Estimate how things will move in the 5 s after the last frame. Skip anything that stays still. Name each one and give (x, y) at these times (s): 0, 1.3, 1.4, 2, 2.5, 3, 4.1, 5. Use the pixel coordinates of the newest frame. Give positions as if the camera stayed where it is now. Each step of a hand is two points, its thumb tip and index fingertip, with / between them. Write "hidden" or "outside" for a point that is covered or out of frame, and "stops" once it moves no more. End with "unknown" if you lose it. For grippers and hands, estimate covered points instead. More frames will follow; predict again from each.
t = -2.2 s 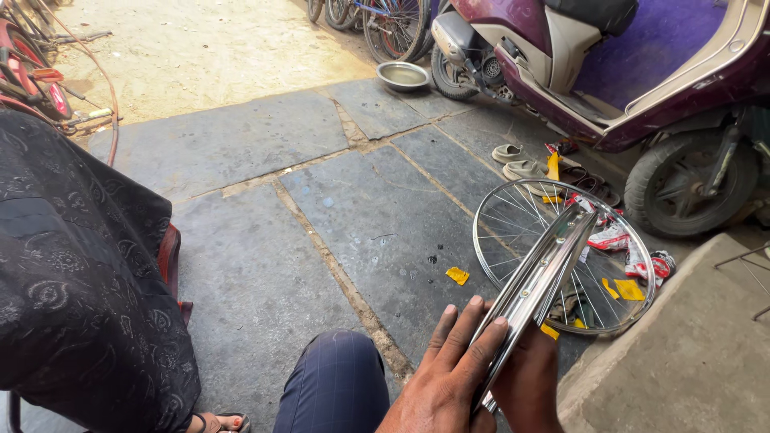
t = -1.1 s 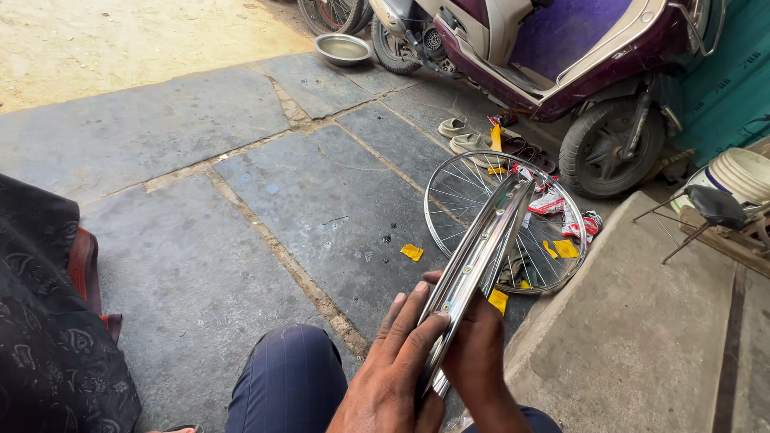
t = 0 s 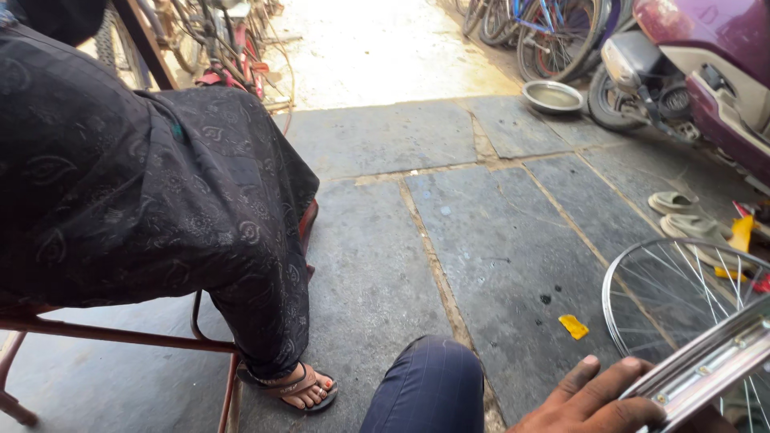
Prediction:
chrome spoked bicycle wheel: (710, 367) (741, 380) (735, 385) (725, 392) (714, 387) (713, 382) (702, 390) (705, 383)
left hand: outside/(650, 405) outside/(668, 410) outside/(659, 408) outside/(644, 416) outside/(614, 367) outside/(613, 372) outside/(622, 367) outside/(609, 417)
right hand: (608, 375)/(622, 354) (663, 399)/(696, 393) (668, 415)/(681, 397) outside/(644, 386) (652, 431)/(668, 404) (629, 395)/(624, 371) (674, 404)/(631, 390) (658, 403)/(641, 381)

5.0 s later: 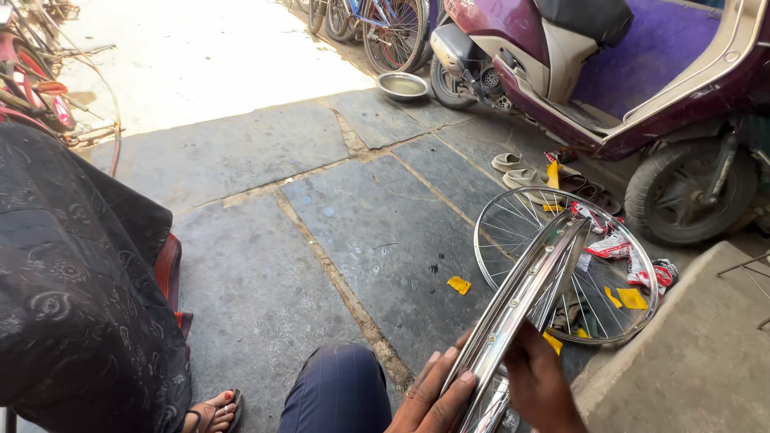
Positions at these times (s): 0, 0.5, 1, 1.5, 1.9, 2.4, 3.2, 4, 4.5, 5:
chrome spoked bicycle wheel: (523, 310) (527, 304) (525, 305) (532, 300) (526, 299) (525, 300) (516, 306) (534, 317) stops
small metal spoke wrench: hidden hidden (504, 386) (505, 383) (507, 381) (508, 379) (498, 376) (522, 392) stops
left hand: (464, 395)/(467, 368) (470, 394)/(475, 365) (473, 391)/(479, 350) (484, 386)/(489, 348) (478, 387)/(484, 347) (484, 386)/(489, 353) (456, 431)/(477, 356) outside/(496, 372) outside/(495, 376) outside/(495, 378)
right hand: (500, 338)/(486, 325) (504, 375)/(512, 357) (486, 361)/(503, 342) (483, 358)/(513, 333) (486, 358)/(510, 339) (492, 365)/(502, 346) (488, 372)/(496, 351) (492, 365)/(516, 365) (489, 371)/(499, 343) (492, 374)/(512, 367)

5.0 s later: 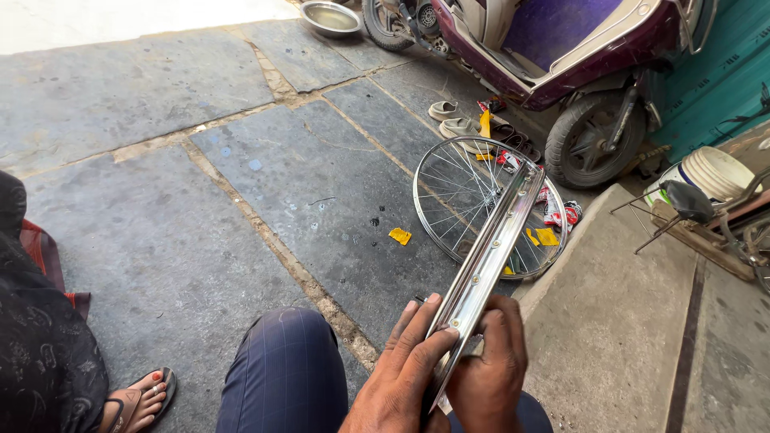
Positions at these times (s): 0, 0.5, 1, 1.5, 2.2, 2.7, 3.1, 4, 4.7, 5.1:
chrome spoked bicycle wheel: (488, 271) (491, 271) (497, 275) (498, 281) (486, 275) (469, 251) (471, 251) (472, 267) stops
small metal spoke wrench: (474, 345) (481, 347) (488, 350) hidden hidden hidden hidden hidden (447, 330) (450, 335)
left hand: (429, 388)/(451, 332) (435, 391)/(453, 334) (454, 389)/(460, 338) (445, 389)/(463, 343) (440, 371)/(441, 338) (423, 336)/(432, 301) (431, 332)/(436, 301) (424, 374)/(433, 311) (410, 385)/(430, 314) (412, 385)/(433, 315)
right hand: (446, 327)/(465, 319) (444, 322)/(447, 297) (462, 322)/(482, 319) (458, 350)/(468, 338) (456, 350)/(456, 331) (451, 307)/(450, 286) (452, 307)/(448, 285) (442, 307)/(446, 287) (436, 331)/(436, 299) (432, 326)/(428, 295)

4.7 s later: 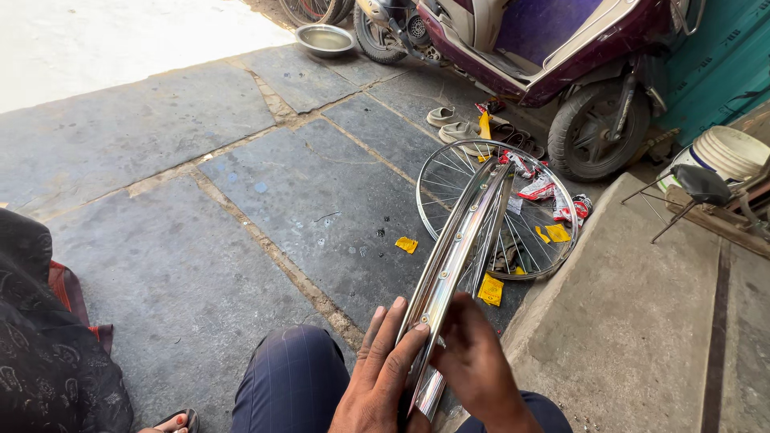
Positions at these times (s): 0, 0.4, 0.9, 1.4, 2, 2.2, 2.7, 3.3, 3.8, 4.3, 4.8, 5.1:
small metal spoke wrench: (440, 342) (444, 346) (443, 344) (445, 340) (448, 335) (449, 334) (449, 353) hidden hidden hidden hidden (458, 333)
left hand: (406, 400)/(421, 326) (408, 400)/(423, 328) (402, 401)/(420, 327) (404, 399)/(423, 328) (419, 393)/(426, 328) (411, 387)/(418, 330) (410, 397)/(415, 350) (414, 397)/(417, 320) (409, 400)/(420, 324) (410, 398)/(425, 323) (403, 402)/(417, 324) (409, 404)/(425, 329)
right hand: (429, 343)/(427, 311) (426, 338)/(420, 307) (418, 338)/(416, 304) (414, 323)/(414, 298) (432, 322)/(446, 304) (430, 327)/(442, 308) (437, 354)/(443, 336) (423, 315)/(428, 295) (424, 312)/(434, 293) (428, 318)/(447, 310) (423, 321)/(417, 291) (435, 313)/(449, 307)

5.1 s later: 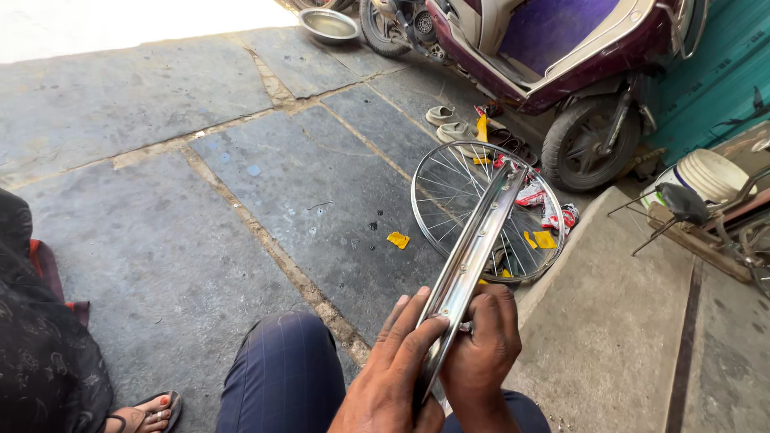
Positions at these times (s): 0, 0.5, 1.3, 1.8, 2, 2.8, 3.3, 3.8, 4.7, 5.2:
chrome spoked bicycle wheel: (473, 267) (475, 268) (468, 263) (468, 271) (474, 268) (469, 278) (479, 276) (482, 274) (474, 284) (491, 259)
left hand: (417, 394)/(436, 320) (419, 396)/(437, 325) (417, 394)/(434, 318) (409, 400)/(410, 297) (411, 397)/(413, 296) (408, 399)/(414, 302) (410, 396)/(417, 299) (410, 395)/(417, 301) (415, 389)/(422, 347) (448, 374)/(457, 284)
right hand: (442, 305)/(458, 300) (437, 307)/(446, 287) (447, 323)/(452, 299) (450, 327)/(446, 291) (438, 304)/(458, 303) (439, 335)/(434, 296) (438, 315)/(459, 314) (438, 306)/(447, 285) (461, 310)/(468, 293) (471, 293)/(461, 279)

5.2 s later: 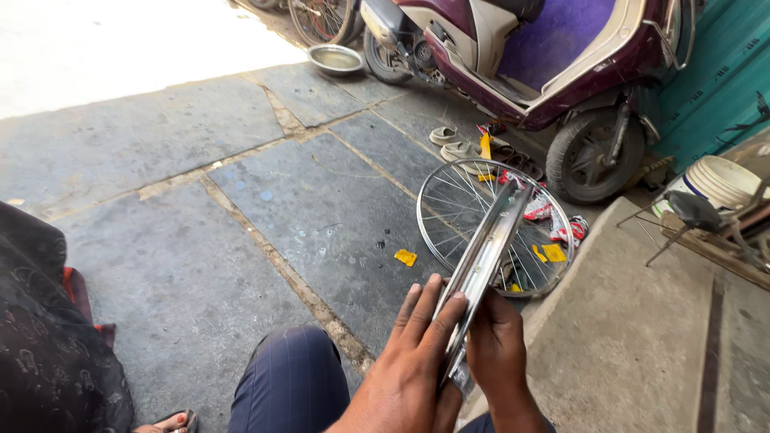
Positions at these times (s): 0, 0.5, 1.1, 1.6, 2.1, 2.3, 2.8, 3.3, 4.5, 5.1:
chrome spoked bicycle wheel: (488, 277) (481, 285) (483, 280) (482, 281) (482, 285) (481, 290) (482, 281) (485, 284) (481, 287) (487, 284)
left hand: (444, 388)/(452, 300) (432, 384)/(447, 299) (439, 377)/(445, 296) (433, 380)/(445, 297) (434, 380)/(451, 301) (428, 380)/(451, 300) (441, 383)/(446, 309) (434, 390)/(447, 320) (421, 392)/(438, 331) (429, 387)/(442, 331)
right hand: (472, 310)/(463, 297) (442, 327)/(449, 299) (450, 323)/(463, 298) (445, 317)/(460, 302) (445, 320)/(462, 302) (437, 313)/(438, 291) (442, 309)/(445, 288) (445, 314)/(460, 296) (449, 330)/(457, 307) (446, 316)/(464, 305)

